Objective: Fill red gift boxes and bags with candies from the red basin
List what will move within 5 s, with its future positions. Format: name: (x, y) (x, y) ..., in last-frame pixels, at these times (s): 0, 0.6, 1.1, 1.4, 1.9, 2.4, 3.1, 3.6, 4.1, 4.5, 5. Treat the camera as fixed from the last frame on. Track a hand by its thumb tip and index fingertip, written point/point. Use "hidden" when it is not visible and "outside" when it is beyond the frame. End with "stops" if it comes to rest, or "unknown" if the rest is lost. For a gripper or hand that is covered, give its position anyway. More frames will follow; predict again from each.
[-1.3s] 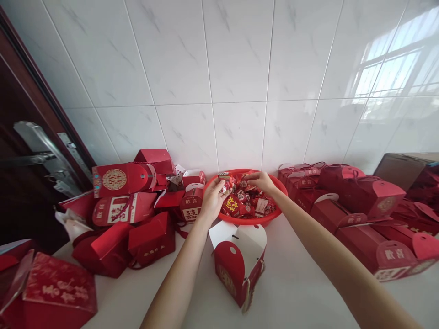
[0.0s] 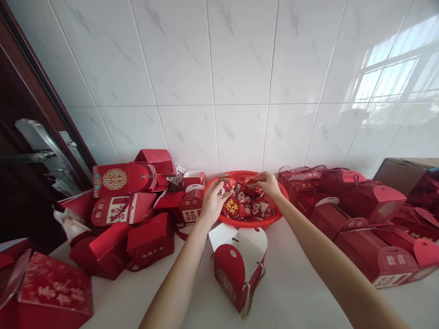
red gift box with rope handles: (239, 271) (239, 271) (239, 271) (239, 271) (239, 271) (241, 271) (239, 277) (244, 285) (249, 293) (258, 303) (263, 310)
small bunch of wrapped candies: (224, 185) (229, 186) (251, 235) (249, 234) (247, 229) hidden hidden hidden hidden hidden hidden
red and white snack packet: (255, 186) (260, 194) (270, 196) (271, 198) (268, 202) (257, 210) (244, 266) (244, 278) hidden hidden hidden
left hand: (225, 181)/(222, 184) (231, 184)/(229, 183) (247, 240)/(253, 224) (249, 241)/(252, 231) (255, 236)/(260, 232) (239, 246)/(224, 259) (225, 274)/(217, 278) unknown
right hand: (256, 183)/(253, 178) (267, 185)/(269, 190) (276, 185)/(277, 188) (278, 186)/(279, 189) (274, 189)/(275, 192) (258, 203)/(262, 205) (242, 246)/(233, 244) (253, 266)/(242, 255) (249, 273)/(251, 252) (259, 265)/(255, 258) (256, 252)/(252, 255)

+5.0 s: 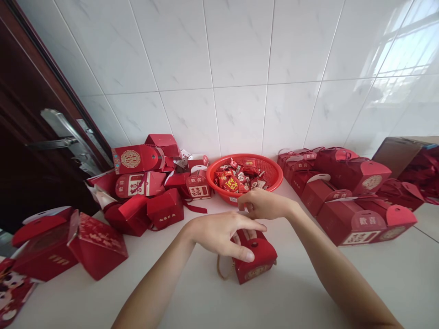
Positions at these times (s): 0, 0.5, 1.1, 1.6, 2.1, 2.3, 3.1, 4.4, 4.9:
red gift box with rope handles: (252, 255) (250, 246) (244, 247) (242, 241) (242, 240) (241, 237) (276, 236) (437, 220) hidden
left hand: (255, 262)/(268, 231) (259, 281)/(278, 264) (238, 237)/(251, 235) (244, 232)/(237, 227) (244, 231)/(239, 218) (250, 214)/(249, 199) (274, 226)/(277, 198) (210, 260)/(222, 249) (99, 265)/(102, 254)
right hand: (248, 215)/(245, 217) (248, 215)/(253, 213) (254, 221)/(246, 225) (258, 222)/(257, 222) (260, 217)/(263, 218) (254, 203)/(259, 205) (296, 209)/(287, 207) outside/(438, 180) unknown

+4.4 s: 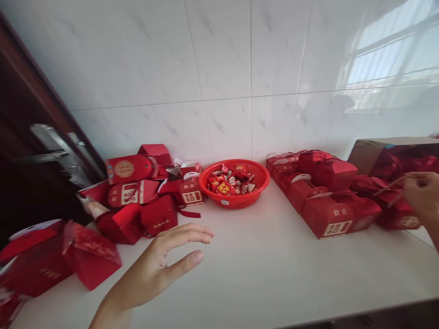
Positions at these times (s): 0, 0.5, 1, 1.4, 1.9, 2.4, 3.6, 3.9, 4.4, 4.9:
red gift box with rope handles: (398, 208) hidden hidden hidden (353, 188) stops
red floral gift bag with gold characters: (91, 254) (91, 254) (91, 254) (89, 257) (229, 243) (235, 225) (230, 228) stops
red snack packet with yellow characters: (223, 188) (223, 188) (223, 188) (223, 188) (223, 188) (223, 188) (223, 188) (216, 175) (200, 199) (196, 199)
left hand: (200, 255)/(211, 245) (97, 269)/(99, 259) (75, 243)/(70, 237) (49, 262)/(50, 249) (214, 213)/(216, 209) (227, 208)/(230, 206) (200, 209)/(204, 197) (199, 204)/(201, 198) (196, 199)/(195, 196) (194, 201)/(191, 200)

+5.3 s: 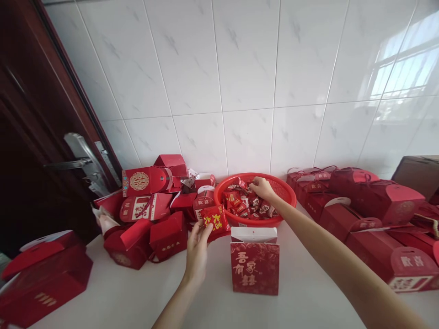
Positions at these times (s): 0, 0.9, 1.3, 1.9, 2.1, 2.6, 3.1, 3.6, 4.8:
left hand: (212, 223)/(209, 219) (213, 224)/(212, 221) (214, 224)/(212, 221) (214, 224)/(212, 221) (214, 224)/(212, 221) (213, 224)/(212, 220) (214, 223)/(212, 220) (214, 224)/(213, 221) (208, 221)/(201, 212)
right hand: (249, 186)/(250, 188) (254, 189)/(251, 189) (257, 182)/(254, 184) (242, 209)/(247, 210) (242, 211)/(249, 211) (238, 198)/(250, 199) (246, 200)/(242, 200) (246, 218)/(243, 213) (249, 188)/(250, 186)

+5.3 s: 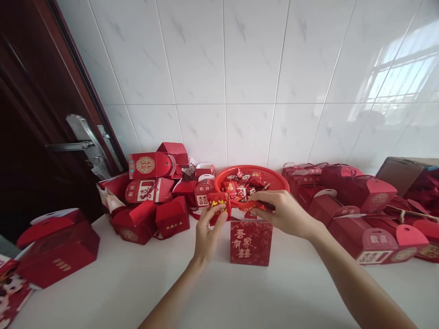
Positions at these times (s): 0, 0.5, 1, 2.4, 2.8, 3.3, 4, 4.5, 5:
red snack packet with yellow characters: (219, 207) (225, 210) (226, 210) (236, 204) (256, 190) (249, 220) hidden hidden hidden
small dark red wrapped candies: (252, 210) (258, 210) (276, 207) hidden hidden hidden hidden hidden hidden
left hand: (225, 211)/(225, 206) (234, 219)/(232, 208) (234, 219)/(233, 208) (238, 230)/(241, 213) (236, 230)/(247, 225) (238, 232)/(243, 211) (237, 229)/(243, 213) (239, 226)/(243, 213) (242, 226)/(239, 218)
right hand: (253, 209)/(247, 209) (262, 212)/(253, 214) (268, 199)/(271, 196) (242, 203)/(250, 210) (265, 189)/(263, 191) (255, 213)/(258, 221) (256, 222)/(243, 217) (262, 230)/(251, 201) (266, 224)/(258, 224)

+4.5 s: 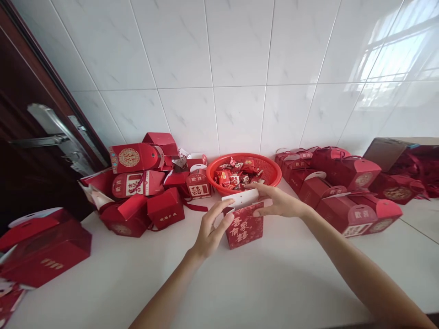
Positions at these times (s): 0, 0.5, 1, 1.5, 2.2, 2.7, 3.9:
red floral gift bag with gold characters: (244, 222) (247, 230) (247, 229) (248, 230) (256, 228) (259, 215) (250, 211)
left hand: (231, 213)/(235, 200) (234, 212)/(232, 206) (231, 210)/(229, 204) (232, 209)/(232, 202) (230, 205)/(239, 213) (232, 209)/(243, 210) (242, 222)/(231, 202)
right hand: (253, 215)/(242, 188) (257, 209)/(249, 209) (256, 206)/(252, 212) (259, 206)/(256, 214) (261, 199)/(261, 209) (273, 191)/(270, 200) (270, 203)/(260, 201)

